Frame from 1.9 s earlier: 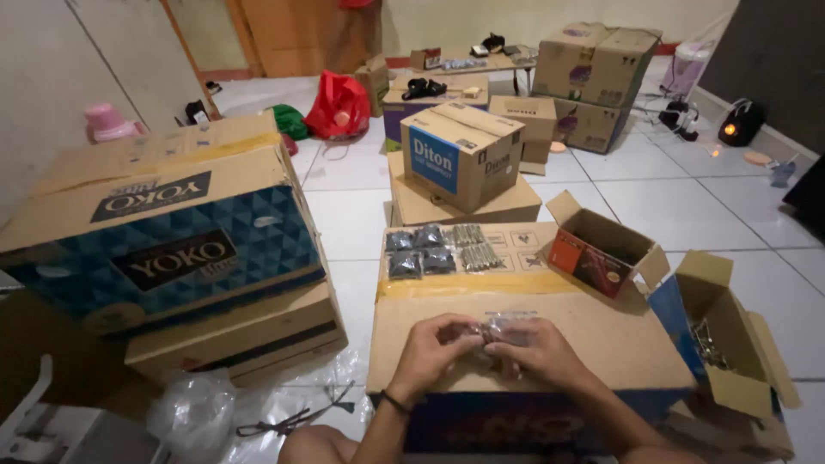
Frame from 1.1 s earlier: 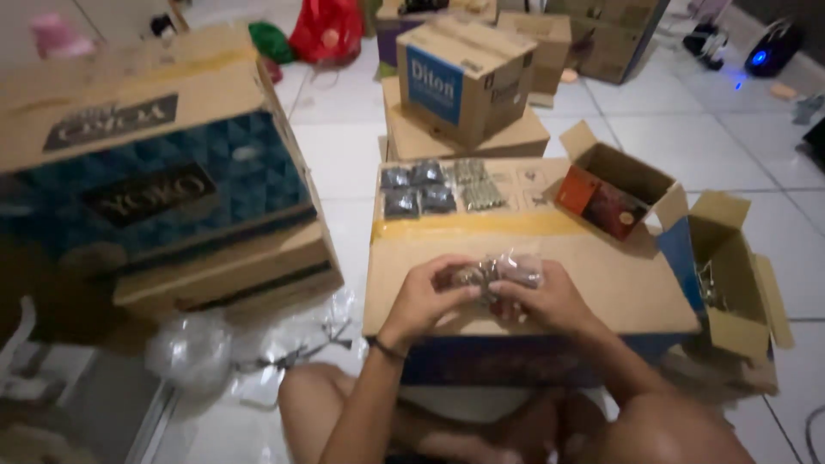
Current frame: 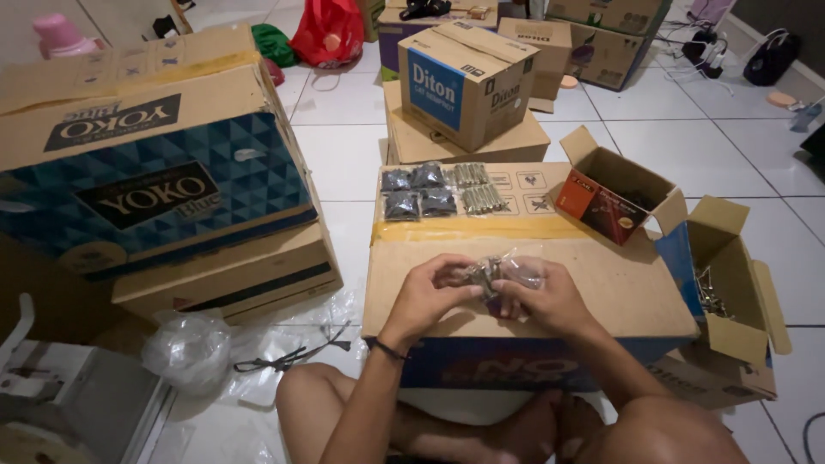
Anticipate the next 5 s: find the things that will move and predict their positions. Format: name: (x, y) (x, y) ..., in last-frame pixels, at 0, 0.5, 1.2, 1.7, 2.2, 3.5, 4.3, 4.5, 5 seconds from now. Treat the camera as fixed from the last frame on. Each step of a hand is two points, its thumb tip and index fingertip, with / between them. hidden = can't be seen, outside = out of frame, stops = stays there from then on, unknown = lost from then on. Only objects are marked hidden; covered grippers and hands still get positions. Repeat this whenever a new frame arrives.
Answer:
clear plastic bag of screws: (487, 273) (485, 277) (486, 276) (489, 277) (496, 262) (493, 277) (439, 268) (443, 273) (452, 276)
left hand: (481, 292)/(475, 260) (475, 287)/(471, 267) (484, 290)/(474, 270) (487, 289)/(478, 273) (513, 290)/(498, 271) (492, 268)/(488, 260) (423, 254)/(445, 252) (432, 260)/(449, 256) (448, 264)/(462, 263)
right hand: (494, 286)/(498, 288) (488, 302)/(493, 296) (487, 304)/(485, 278) (486, 305)/(489, 277) (502, 279)/(506, 260) (492, 283)/(498, 291) (680, 283)/(677, 262) (733, 277)/(733, 266) (668, 300)/(667, 279)

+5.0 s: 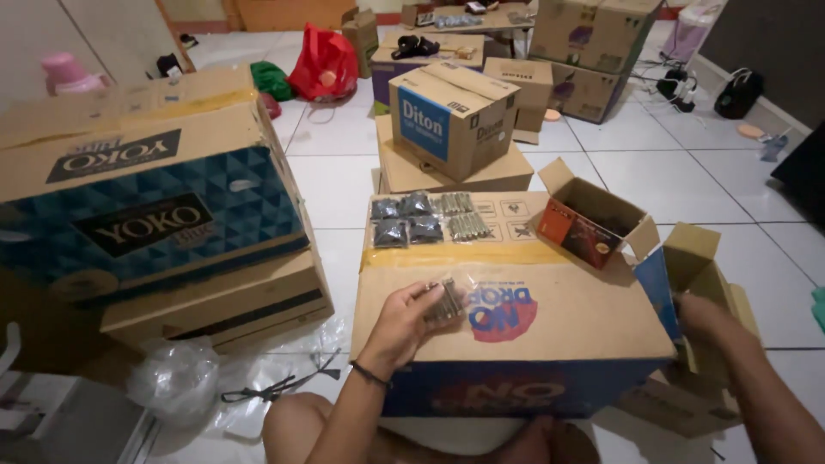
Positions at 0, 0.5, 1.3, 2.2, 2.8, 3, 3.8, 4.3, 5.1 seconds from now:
long metal screw: hidden hidden hidden (516, 277) (504, 284) (491, 304) (484, 302) (506, 304) (490, 297)
right hand: (658, 325)/(656, 304) (673, 320)/(664, 305) (735, 295)/(743, 276) (514, 294)/(516, 280) (526, 302)/(511, 284) (518, 306)/(499, 289) (521, 308)/(495, 297) (519, 305)/(528, 331) (508, 304)/(491, 289)

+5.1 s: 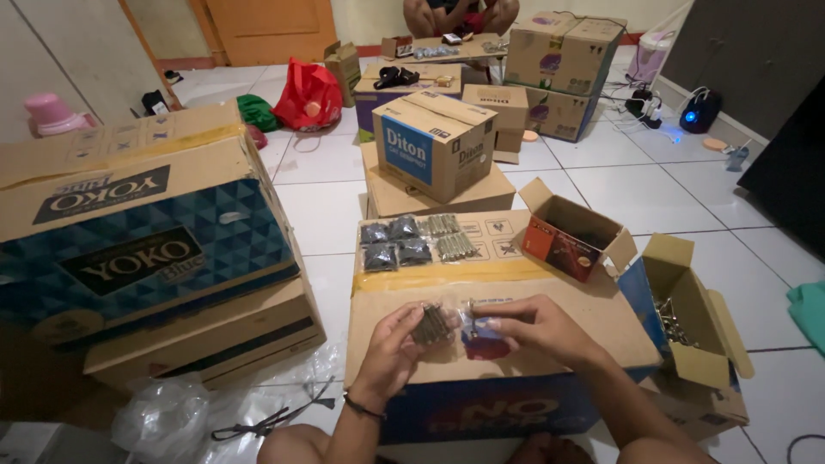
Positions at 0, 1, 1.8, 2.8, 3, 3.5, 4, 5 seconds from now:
long metal screw: (470, 317) hidden (470, 310) (507, 286) (495, 281) (469, 311) (450, 318) hidden
right hand: (488, 324)/(471, 309) (489, 309)/(490, 314) (484, 327)/(476, 310) (529, 292)/(515, 280) (520, 305)/(501, 276) (500, 322)/(479, 305) (467, 332)/(450, 306) (652, 338)/(653, 326)

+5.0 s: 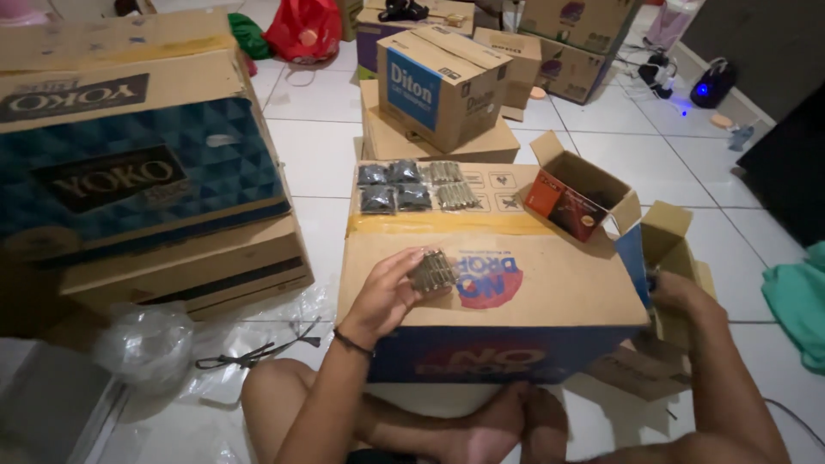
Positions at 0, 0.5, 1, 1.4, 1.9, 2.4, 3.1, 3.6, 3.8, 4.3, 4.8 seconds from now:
clear plastic bag of screws: (433, 271) (435, 272) (432, 259) (432, 248) (433, 254) (437, 254) (438, 249) (440, 246) (437, 250) (437, 245) (462, 269)
long metal screw: hidden hidden hidden hidden hidden hidden hidden hidden hidden (670, 264) (572, 259)
left hand: (419, 259)/(437, 250) (423, 258)/(440, 251) (419, 229)/(440, 241) (417, 227)/(441, 235) (417, 233)/(440, 235) (422, 230)/(445, 233) (423, 228)/(448, 233) (425, 223)/(449, 230) (424, 230)/(445, 231) (421, 226)/(443, 232) (450, 245)/(466, 245)
right hand: (637, 300)/(639, 289) (626, 291)/(627, 271) (628, 293)/(630, 283) (634, 301)/(647, 285) (635, 299)/(635, 289) (637, 296)/(636, 278) (642, 288)/(641, 275) (642, 292)/(640, 284) (648, 281)/(653, 270) (673, 272)/(675, 265) (569, 264)/(579, 252)

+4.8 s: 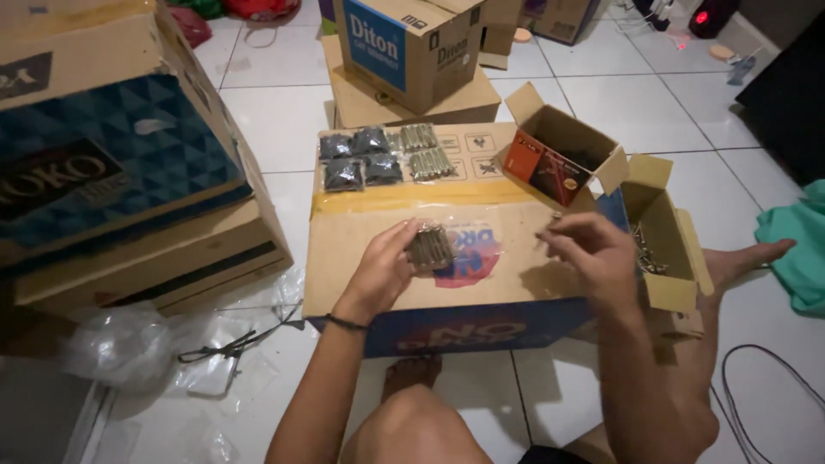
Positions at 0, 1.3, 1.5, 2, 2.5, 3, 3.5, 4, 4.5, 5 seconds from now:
long metal screw: (548, 231) (458, 241) hidden hidden hidden hidden hidden hidden hidden hidden
long metal screw: hidden hidden hidden hidden hidden hidden hidden (503, 224) (464, 231) hidden
right hand: (545, 236)/(555, 223) (466, 262)/(453, 234) (468, 251)/(459, 238) (612, 208)/(599, 210) (622, 246)/(623, 231) (633, 236)/(634, 229) (657, 212)/(678, 195) (516, 229)/(513, 208) (476, 248)/(466, 226) (505, 239)/(498, 222)

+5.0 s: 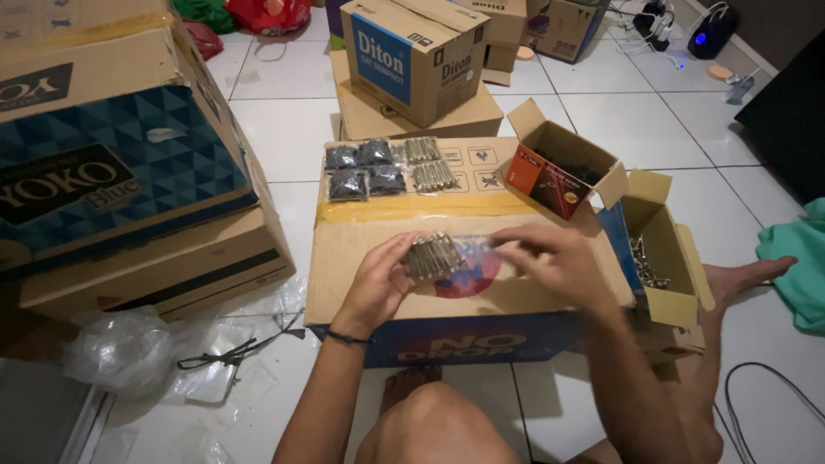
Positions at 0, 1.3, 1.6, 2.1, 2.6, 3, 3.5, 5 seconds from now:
long metal screw: hidden hidden hidden (646, 244) (661, 229) (587, 242) (507, 240) (469, 246)
right hand: (504, 251)/(497, 235) (621, 254)/(623, 247) (638, 250)/(635, 246) (656, 242)/(661, 234) (706, 238)/(675, 234) (591, 249)/(591, 234) (506, 246)/(517, 230) (478, 241)/(469, 234)

